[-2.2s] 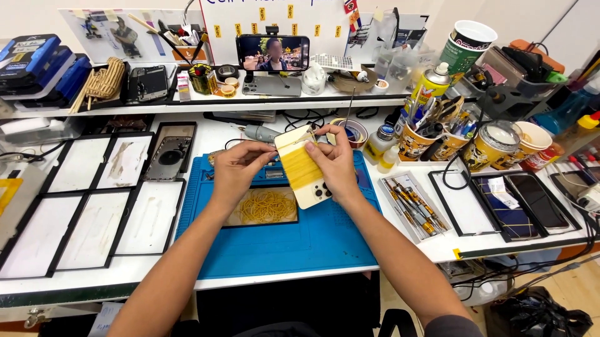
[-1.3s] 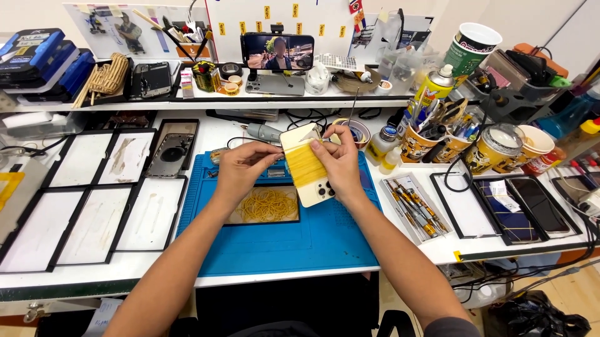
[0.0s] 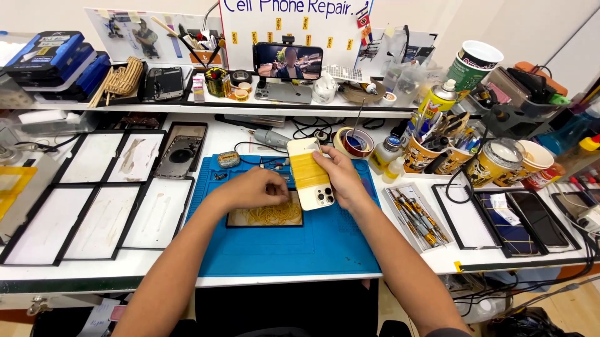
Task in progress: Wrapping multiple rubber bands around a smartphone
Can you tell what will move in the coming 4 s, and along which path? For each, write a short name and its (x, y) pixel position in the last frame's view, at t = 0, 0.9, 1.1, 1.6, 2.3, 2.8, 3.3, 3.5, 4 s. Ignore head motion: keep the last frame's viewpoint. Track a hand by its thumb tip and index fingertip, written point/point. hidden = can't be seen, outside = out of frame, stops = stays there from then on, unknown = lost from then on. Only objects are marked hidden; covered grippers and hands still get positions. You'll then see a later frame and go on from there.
cream smartphone wrapped in yellow bands: (310, 173) (312, 171) (310, 172) (309, 174) (304, 185) (300, 201) (330, 161) (312, 217) (308, 196)
yellow rubber band: hidden (287, 191) (286, 188) (288, 190) (281, 155) (285, 157) (286, 179) (286, 189) (297, 170)
left hand: (286, 201)/(289, 198) (281, 191)/(287, 185) (281, 190)/(286, 184) (284, 187)/(290, 182) (277, 157)/(282, 147) (280, 152)/(291, 144) (289, 160)/(294, 164) (282, 151)/(281, 186) (294, 168)/(297, 170)
right hand: (314, 154)/(313, 149) (315, 153)/(315, 145) (314, 154)/(314, 142) (313, 156)/(313, 144) (305, 165)/(303, 150) (294, 183)/(285, 167) (335, 144)/(331, 135) (305, 192)/(296, 182) (301, 180)/(295, 164)

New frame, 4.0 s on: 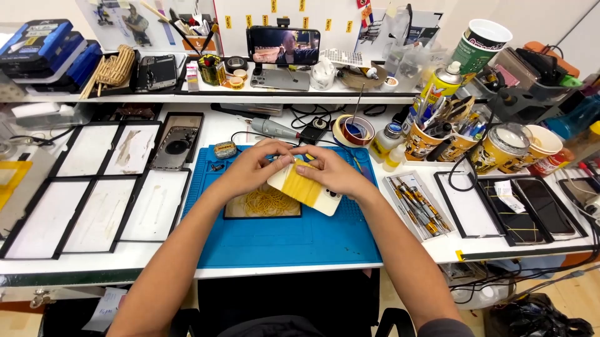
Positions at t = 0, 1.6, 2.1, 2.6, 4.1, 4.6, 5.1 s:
cream smartphone wrapped in yellow bands: (305, 185) (303, 164) (305, 153) (304, 161) (300, 160) (307, 157) (303, 165)
yellow rubber band: (292, 159) (292, 149) (296, 137) (294, 144) (288, 145) hidden hidden
right hand: (297, 169)/(292, 153) (303, 145)/(305, 138) (307, 135)/(310, 130) (306, 143)/(309, 135) (300, 144)/(301, 138) (309, 139)/(310, 136) (304, 144)/(305, 135)

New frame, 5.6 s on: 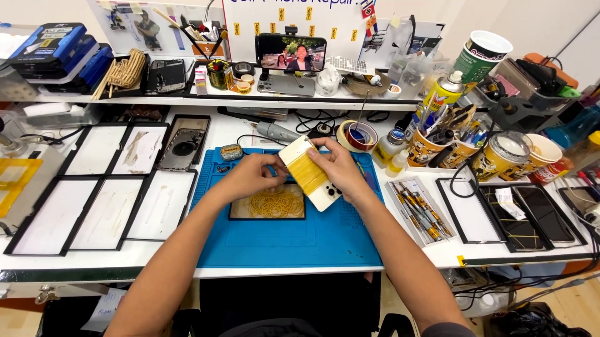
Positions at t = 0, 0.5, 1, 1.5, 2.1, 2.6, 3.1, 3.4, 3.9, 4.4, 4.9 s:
cream smartphone wrapped in yellow bands: (310, 173) (310, 174) (310, 174) (310, 175) (308, 179) (307, 181) (306, 184) (306, 186) (313, 178) stops
yellow rubber band: (280, 180) (279, 178) (278, 172) (276, 168) (278, 160) (287, 153) (291, 155) (291, 157) (297, 162) (297, 165) hidden
left hand: (284, 182)/(289, 172) (286, 174)/(291, 172) (291, 177)/(291, 172) (290, 175)/(292, 165) (281, 175)/(288, 160) (277, 162)/(286, 156) (278, 157)/(283, 152) (279, 154)/(279, 150) (285, 162)/(287, 160) (285, 172)/(288, 168) (282, 180)/(286, 177)
right hand: (309, 151)/(307, 143) (309, 152)/(307, 145) (309, 152)/(307, 146) (309, 153)/(307, 147) (305, 157)/(304, 151) (304, 161)/(302, 153) (302, 165)/(300, 157) (301, 168)/(297, 159) (309, 157)/(308, 151) stops

